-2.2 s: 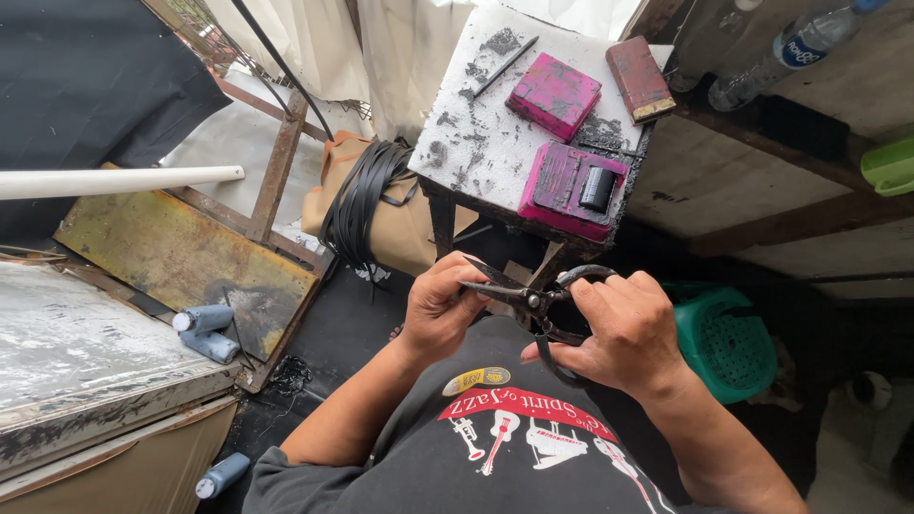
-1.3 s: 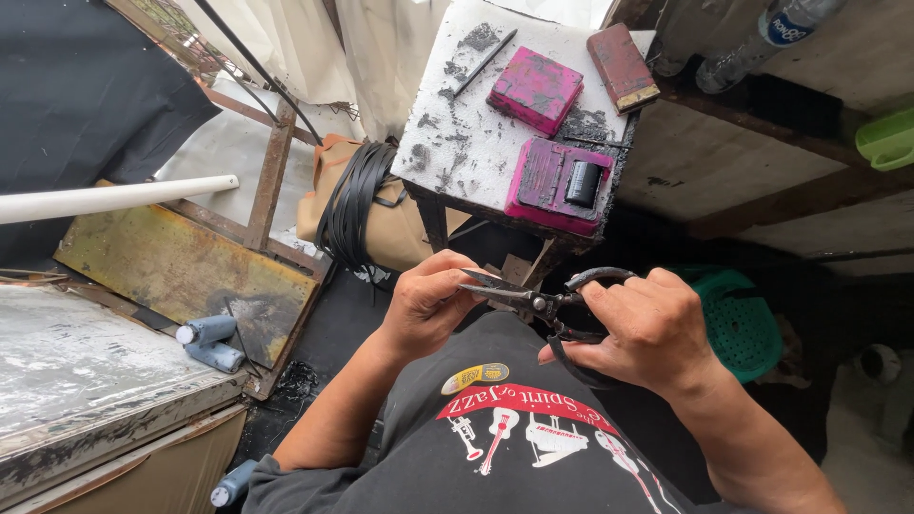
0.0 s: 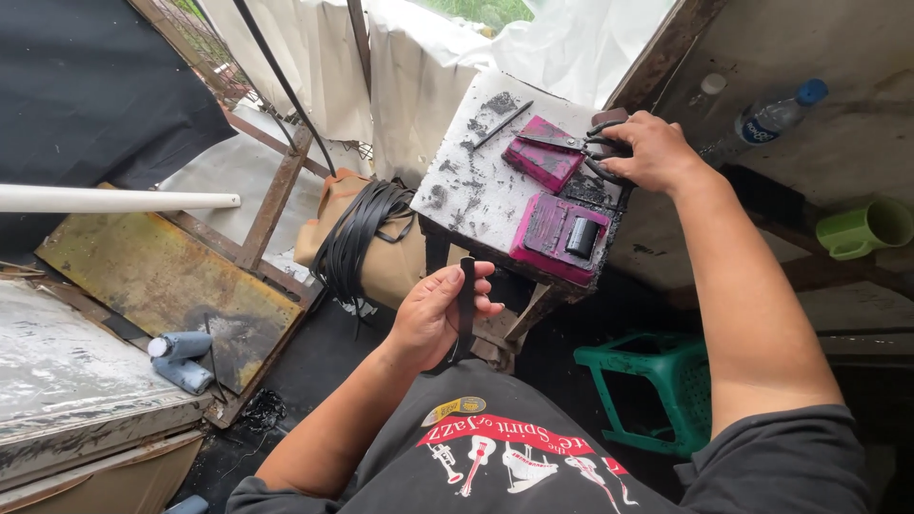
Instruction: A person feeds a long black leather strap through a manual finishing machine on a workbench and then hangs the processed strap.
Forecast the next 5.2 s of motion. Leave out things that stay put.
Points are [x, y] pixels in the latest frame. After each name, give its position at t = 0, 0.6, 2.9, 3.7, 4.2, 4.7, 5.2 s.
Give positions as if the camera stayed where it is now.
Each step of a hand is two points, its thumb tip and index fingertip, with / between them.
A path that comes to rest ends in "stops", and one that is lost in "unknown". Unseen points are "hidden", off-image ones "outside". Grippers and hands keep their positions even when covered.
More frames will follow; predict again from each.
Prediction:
long black leather strap: [466, 303] [482, 304] [640, 364] [625, 354] [589, 369] [594, 334] [577, 278]
left hand: [458, 272]/[489, 264] [480, 280]/[507, 282] [334, 316]/[335, 297] [336, 313]/[330, 304] [484, 364]/[494, 327] [530, 337]/[534, 335] [457, 279]/[462, 268]
right hand: [604, 166]/[607, 135] [521, 268]/[512, 248] unknown

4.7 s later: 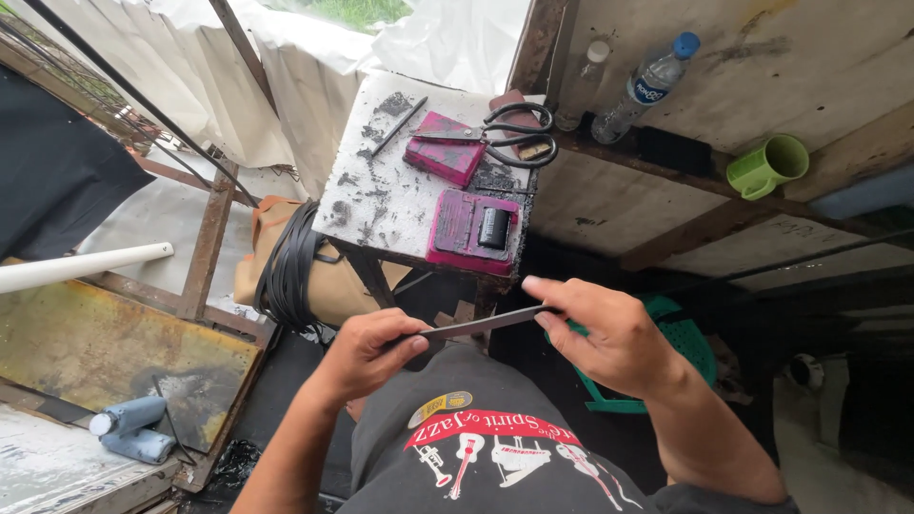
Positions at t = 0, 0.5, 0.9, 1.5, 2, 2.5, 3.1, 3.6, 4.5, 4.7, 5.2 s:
long black leather strap: [483, 324] [451, 271] [423, 176] [439, 192] [437, 201] [396, 190] [357, 191] [360, 211] [442, 218] [463, 222] [521, 231]
left hand: [426, 340]/[432, 336] [330, 297]/[333, 284] [315, 238]/[310, 228] [340, 221]/[342, 219] [327, 217]/[333, 215] [280, 212]/[281, 202] [230, 194]/[227, 195] [248, 193]/[240, 203] [335, 198]/[337, 196] [356, 202]/[359, 200] [416, 204]/[406, 212]
right hand: [542, 316]/[530, 292] [595, 257]/[588, 262] [544, 215]/[539, 214] [497, 215]/[505, 208] [496, 218]/[500, 213] [491, 216]/[486, 212] [493, 219]/[478, 209] [492, 223]/[483, 224] [563, 235]/[556, 236] [585, 240]/[578, 243] [643, 254]/[634, 259]

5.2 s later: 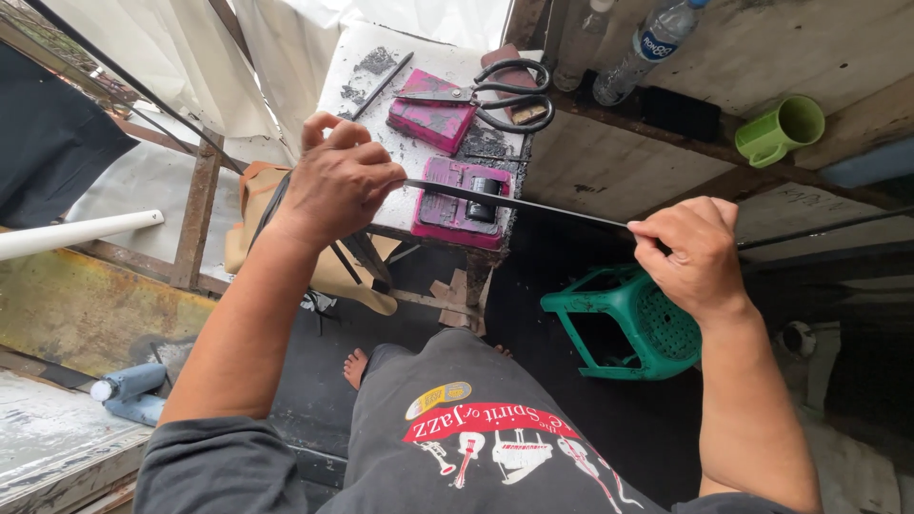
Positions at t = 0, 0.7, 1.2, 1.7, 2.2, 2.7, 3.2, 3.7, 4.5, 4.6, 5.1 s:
long black leather strap: [514, 203] [587, 220] [407, 162] [330, 163] [401, 180] [495, 200] [566, 215] [584, 223] [515, 215] [492, 203] [392, 186]
left hand: [402, 173]/[391, 182] [464, 192]/[464, 202] [287, 130]/[277, 133] [209, 131]/[201, 144] [289, 156]/[285, 158] [382, 175]/[377, 175] [460, 186]/[448, 195] [488, 203]/[485, 205] [494, 211]/[500, 201] [450, 195]/[462, 180] [311, 175]/[309, 167]
right hand: [644, 228]/[633, 233] [716, 245]/[706, 249] [546, 192]/[539, 199] [469, 183]/[459, 187] [532, 195]/[521, 201] [622, 221]/[613, 222] [693, 241]/[681, 245] [700, 248]/[694, 240] [545, 217]/[533, 211] [537, 210]/[527, 205] [492, 199]/[479, 198]

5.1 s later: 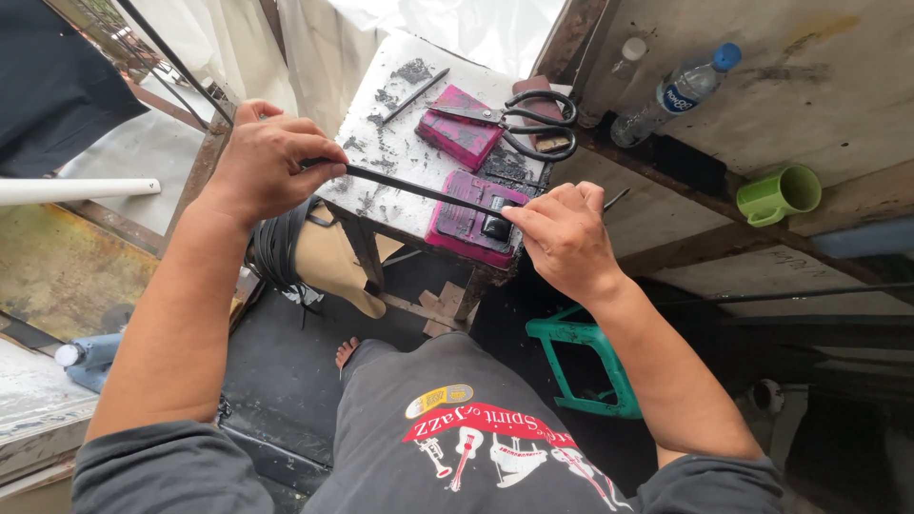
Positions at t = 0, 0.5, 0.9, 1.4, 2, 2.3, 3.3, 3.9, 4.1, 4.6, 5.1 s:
long black leather strap: [423, 191] [460, 204] [507, 219] [563, 241] [577, 253] [562, 242] [477, 207] [552, 230] [563, 236] [576, 247] [548, 235]
left hand: [344, 169]/[343, 161] [386, 177]/[385, 173] [434, 187]/[431, 189] [487, 209]/[483, 212] [518, 220]/[517, 215] [531, 226]/[529, 218] [422, 185]/[419, 185] [491, 209]/[490, 211] [503, 214]/[503, 216] [525, 223]/[522, 218] [513, 220]/[509, 213]
right hand: [517, 219]/[505, 216] [557, 230]/[544, 230] [600, 248]/[589, 249] [649, 274]/[641, 272] [654, 274]/[635, 270] [613, 251]/[595, 244] [560, 230]/[539, 226] [632, 259]/[612, 254] [638, 264]/[621, 259] [640, 261]/[627, 263] [591, 249]/[576, 238]

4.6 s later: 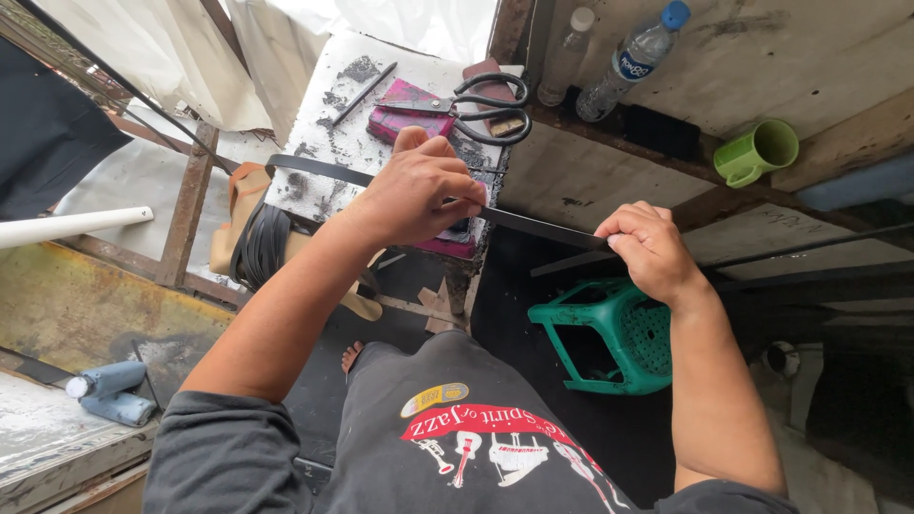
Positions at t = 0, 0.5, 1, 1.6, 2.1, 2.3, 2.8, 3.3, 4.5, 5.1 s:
long black leather strap: [540, 228] [505, 219] [418, 198] [472, 209] [529, 221] [536, 226] [543, 228] [486, 217] [494, 212] [530, 222]
left hand: [482, 210]/[478, 206] [468, 208]/[463, 202] [347, 182]/[346, 179] [403, 191]/[401, 193] [457, 203]/[453, 208] [465, 207]/[464, 207] [495, 212]/[493, 206] [453, 208]/[448, 202] [439, 198]/[437, 201] [482, 211]/[478, 206]
right hand: [609, 236]/[597, 240] [552, 229]/[535, 220] [506, 212]/[493, 208] [560, 223]/[545, 222] [612, 238]/[599, 235] [616, 243]/[604, 237] [609, 232]/[590, 236] [530, 226]/[517, 217] [570, 225]/[551, 223] [592, 235]/[584, 229]

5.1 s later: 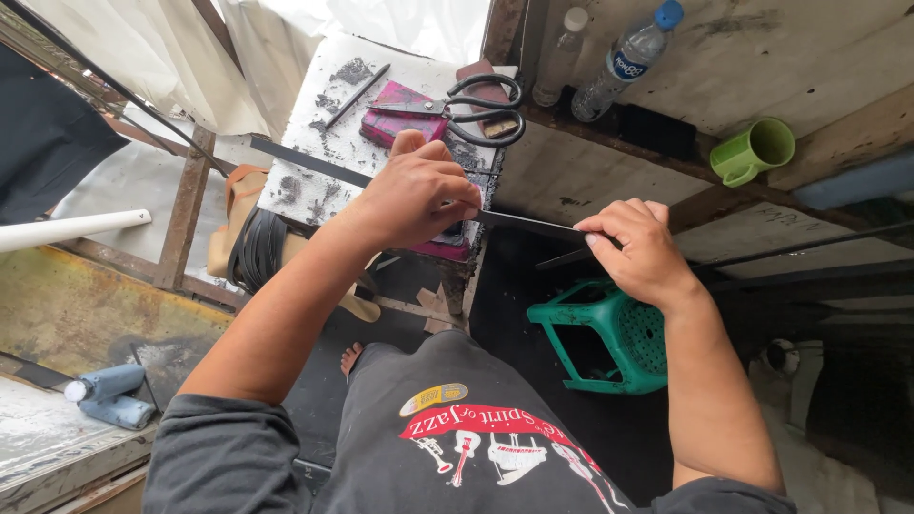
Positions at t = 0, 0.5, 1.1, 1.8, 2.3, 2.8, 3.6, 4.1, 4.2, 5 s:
long black leather strap: [526, 224] [524, 221] [433, 202] [449, 208] [513, 222] [535, 228] [443, 202] [400, 198] [402, 198] [500, 218]
left hand: [478, 213]/[473, 208] [498, 214]/[490, 206] [368, 189]/[360, 184] [393, 190]/[386, 193] [450, 206]/[443, 211] [476, 209]/[471, 207] [375, 185]/[371, 181] [332, 179]/[334, 181] [337, 181]/[337, 182] [432, 199]/[429, 204]
right hand: [589, 236]/[580, 230] [568, 223]/[546, 217] [512, 216]/[498, 211] [532, 220]/[512, 218] [593, 239]/[575, 235] [604, 229]/[582, 227] [518, 217]/[509, 211] [478, 212]/[466, 207] [482, 212]/[470, 209] [577, 233]/[568, 233]

